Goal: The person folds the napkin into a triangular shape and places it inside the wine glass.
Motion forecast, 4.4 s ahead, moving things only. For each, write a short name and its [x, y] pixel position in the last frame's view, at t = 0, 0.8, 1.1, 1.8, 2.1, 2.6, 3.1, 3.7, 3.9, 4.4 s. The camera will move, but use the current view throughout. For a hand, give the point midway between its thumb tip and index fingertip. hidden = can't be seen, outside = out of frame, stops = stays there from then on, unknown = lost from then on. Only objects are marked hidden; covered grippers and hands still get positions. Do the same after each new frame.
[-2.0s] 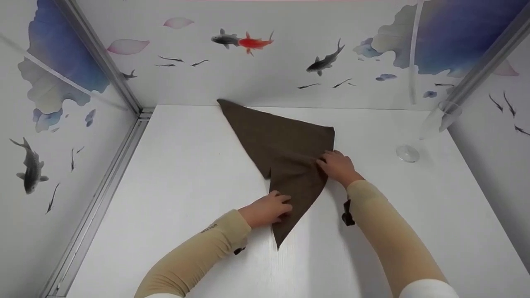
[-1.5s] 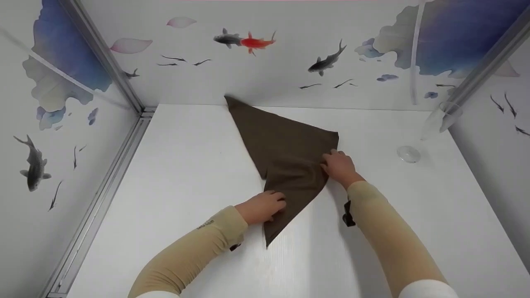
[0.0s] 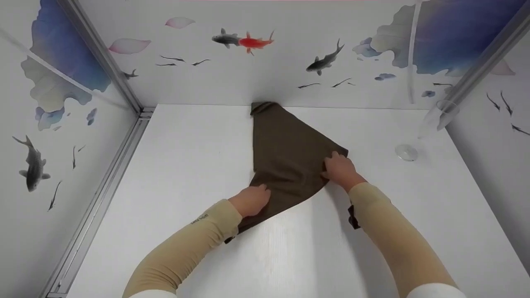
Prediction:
left hand: [268, 197] [263, 190] [259, 190] [255, 186] [253, 184] [251, 182] [250, 176] [249, 171] [249, 169] [253, 173]
right hand: [329, 172] [325, 174] [323, 177] [332, 176] [330, 178] [329, 179] [323, 183] [318, 185] stops

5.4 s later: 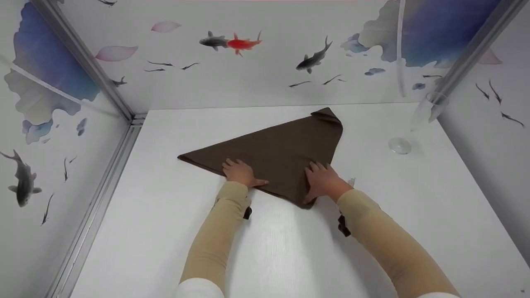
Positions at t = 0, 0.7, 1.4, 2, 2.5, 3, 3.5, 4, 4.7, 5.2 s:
right hand: [308, 185] [303, 189] [299, 191] unknown

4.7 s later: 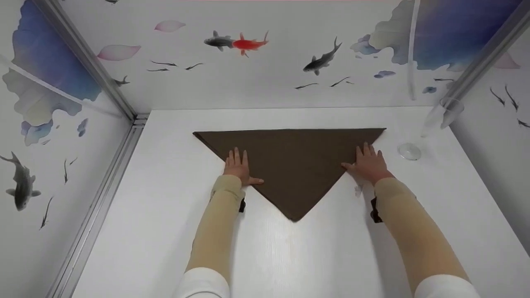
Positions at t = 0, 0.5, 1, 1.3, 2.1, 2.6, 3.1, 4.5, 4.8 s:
right hand: [353, 157] [340, 165] [325, 181] [318, 189] [302, 217] [298, 222] [297, 222] [299, 220] [300, 218]

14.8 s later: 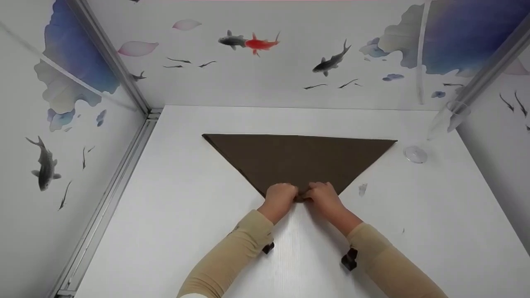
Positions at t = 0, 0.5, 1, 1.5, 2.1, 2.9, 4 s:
left hand: [297, 199] [297, 197] [298, 195] [294, 194] [296, 193] [294, 193] [292, 189]

